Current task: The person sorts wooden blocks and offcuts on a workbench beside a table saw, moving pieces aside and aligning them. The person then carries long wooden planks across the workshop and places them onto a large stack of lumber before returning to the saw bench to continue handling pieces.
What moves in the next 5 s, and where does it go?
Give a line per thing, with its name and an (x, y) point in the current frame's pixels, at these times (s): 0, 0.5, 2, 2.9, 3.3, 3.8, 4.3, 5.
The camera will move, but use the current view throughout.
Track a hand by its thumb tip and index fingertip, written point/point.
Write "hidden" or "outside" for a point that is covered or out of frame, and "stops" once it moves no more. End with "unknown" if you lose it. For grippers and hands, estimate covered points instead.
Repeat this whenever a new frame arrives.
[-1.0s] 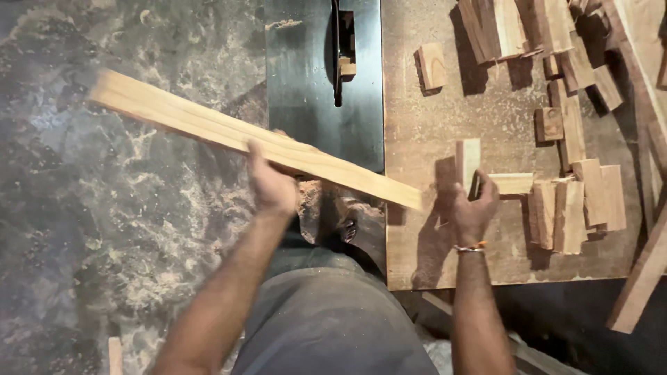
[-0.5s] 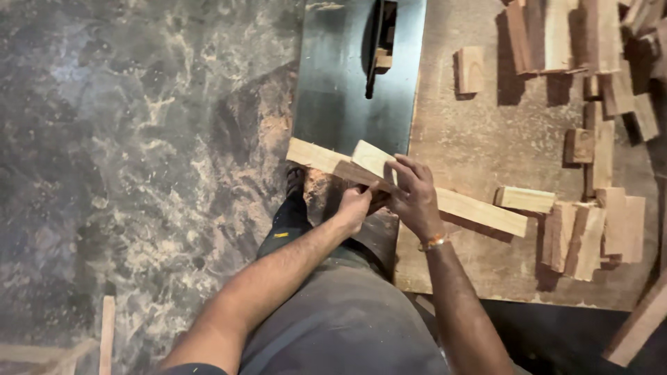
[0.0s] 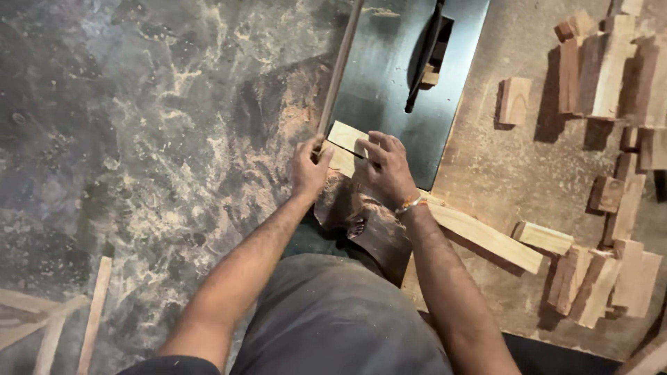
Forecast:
long pale wooden plank: (429, 211) (431, 212) (454, 137) (471, 112) (475, 104) (479, 95) (510, 142) (506, 198)
short pale wooden block: (352, 140) (352, 141) (376, 91) (391, 65) (393, 57) (397, 46) (376, 53) (426, 204)
short pale wooden offcut: hidden hidden hidden hidden hidden hidden (377, 78) (434, 229)
left hand: (330, 147)/(321, 135) (332, 148)/(326, 139) (349, 130)/(363, 84) (362, 107)/(379, 57) (364, 101)/(382, 48) (370, 89)/(389, 37) (360, 102)/(365, 41) (398, 254)/(403, 189)
right hand: (362, 162)/(361, 141) (354, 180)/(358, 143) (460, 158)/(462, 131) (475, 129)/(474, 104) (479, 119)/(474, 95) (484, 108)/(480, 82) (485, 137)/(488, 118) (412, 234)/(417, 215)

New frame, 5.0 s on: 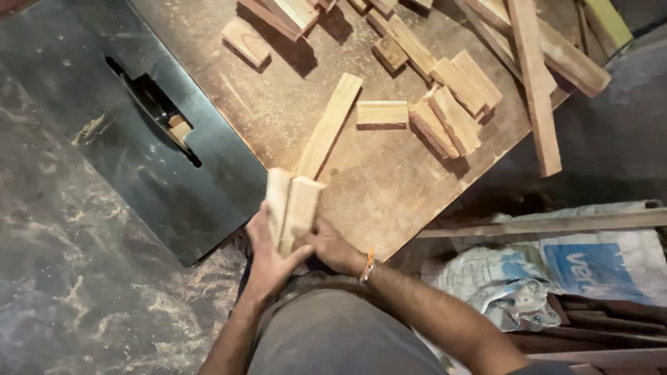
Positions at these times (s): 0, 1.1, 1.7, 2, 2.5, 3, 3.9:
long pale wooden plank: (327, 130) (314, 149) (287, 179) (287, 179) (287, 179) (285, 181) (256, 203)
short pale wooden block: (277, 203) (201, 208) (203, 215) stops
short pale wooden offcut: (301, 213) (406, 166) (409, 168) (409, 172) (455, 103) hidden hidden
left hand: (308, 251)/(261, 206) (207, 229)/(192, 206) (207, 238)/(185, 217) (202, 237)/(183, 216) (203, 233)/(184, 214) (186, 239)/(176, 238) (202, 247)/(186, 243)
right hand: (301, 227)/(294, 207) (320, 178)/(286, 165) (395, 187)/(409, 172) (407, 192)/(421, 172) (428, 136)/(441, 114) (295, 198)/(267, 184) (250, 230)/(219, 216)

